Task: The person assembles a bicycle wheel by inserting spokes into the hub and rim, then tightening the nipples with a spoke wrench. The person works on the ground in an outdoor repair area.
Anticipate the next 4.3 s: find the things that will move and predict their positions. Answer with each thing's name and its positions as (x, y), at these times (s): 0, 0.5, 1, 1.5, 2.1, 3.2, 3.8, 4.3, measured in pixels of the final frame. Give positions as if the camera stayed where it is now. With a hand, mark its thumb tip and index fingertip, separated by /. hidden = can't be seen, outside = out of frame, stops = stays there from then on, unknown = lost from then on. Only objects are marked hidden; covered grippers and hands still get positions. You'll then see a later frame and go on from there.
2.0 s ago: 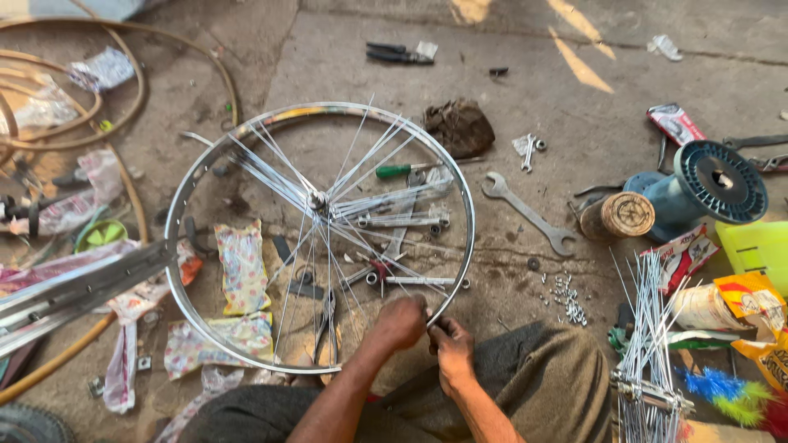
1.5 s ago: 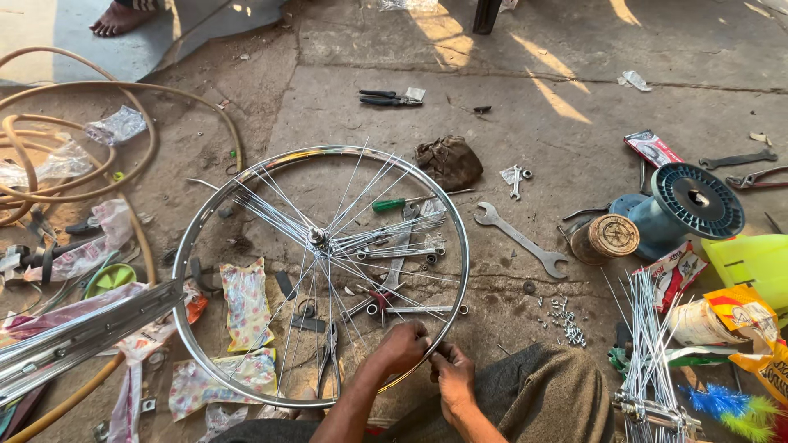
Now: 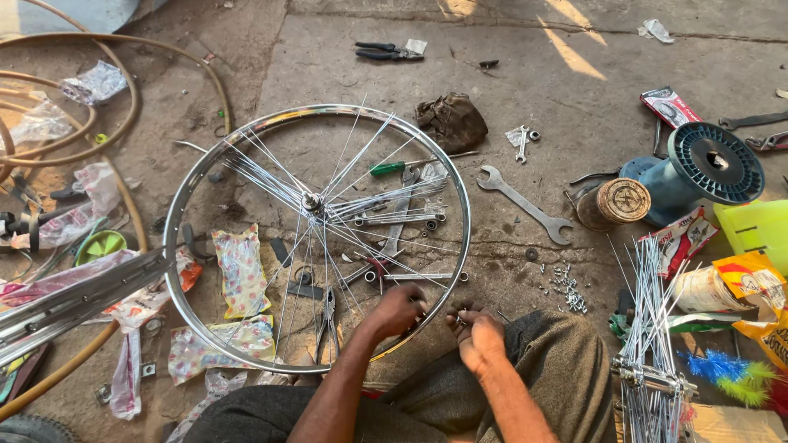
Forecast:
left hand: (422, 302)/(424, 303) (419, 312)/(420, 320) (365, 346)/(369, 348) (390, 326)/(374, 325) (420, 315)/(419, 313) stops
right hand: (463, 314)/(462, 302) (467, 299)/(467, 291) (464, 293)/(464, 285) (440, 313)/(441, 311) (441, 334)/(443, 329) (429, 336)/(435, 331) stops

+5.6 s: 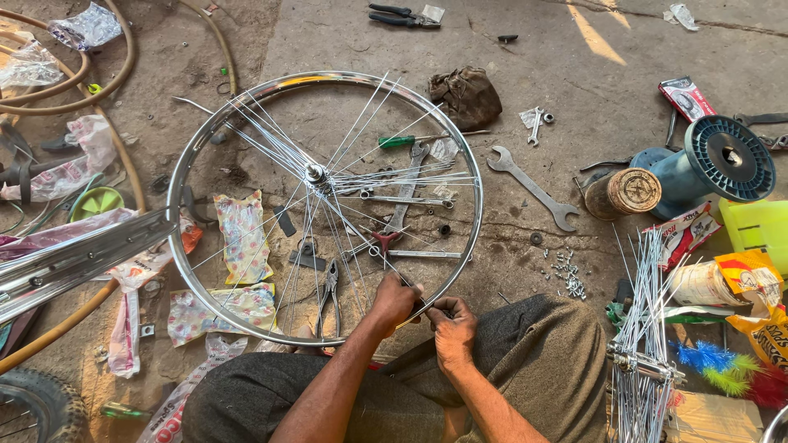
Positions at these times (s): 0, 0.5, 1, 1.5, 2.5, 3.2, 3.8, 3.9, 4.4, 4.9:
left hand: (420, 283)/(415, 290) (419, 279)/(418, 291) (416, 279)/(407, 284) (415, 278)/(407, 285) (415, 286)/(415, 290) (413, 281)/(407, 287) (400, 288)/(400, 287) (391, 296)/(391, 293) (352, 304)/(342, 300) (361, 321)/(361, 325)
right hand: (428, 309)/(434, 305) (428, 305)/(428, 300) (428, 294)/(428, 292) (428, 293)/(440, 284) (424, 287)/(418, 284) (426, 304)/(426, 292) (425, 309)/(420, 303) (428, 308)/(423, 301) (445, 293)/(445, 289) (443, 286)/(442, 282)

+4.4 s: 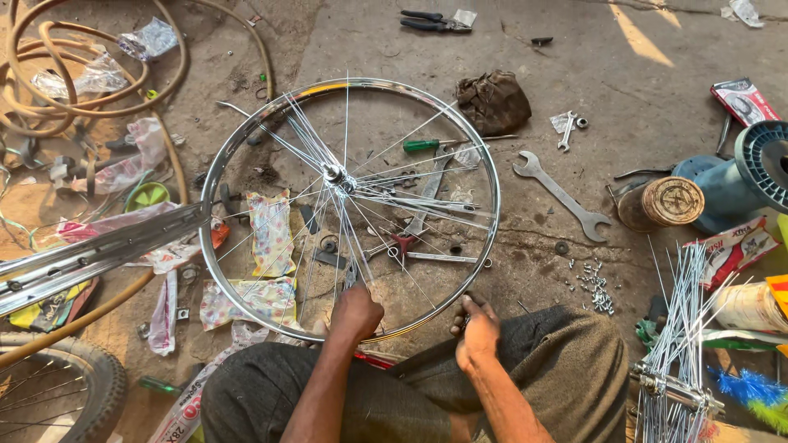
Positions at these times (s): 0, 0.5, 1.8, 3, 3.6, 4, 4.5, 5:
left hand: (372, 303)/(363, 298) (380, 320)/(380, 324) (376, 216)/(380, 223) (394, 229)/(384, 217) (427, 288)/(427, 298) (428, 278)/(432, 294) (438, 283)/(437, 300) (435, 284)/(420, 288)
right hand: (466, 299)/(466, 294) (464, 292)/(463, 287) (422, 249)/(426, 248) (407, 253)/(411, 255) (468, 294)/(466, 291) (446, 310)/(448, 303) (443, 310)/(449, 305) (441, 304)/(447, 302)

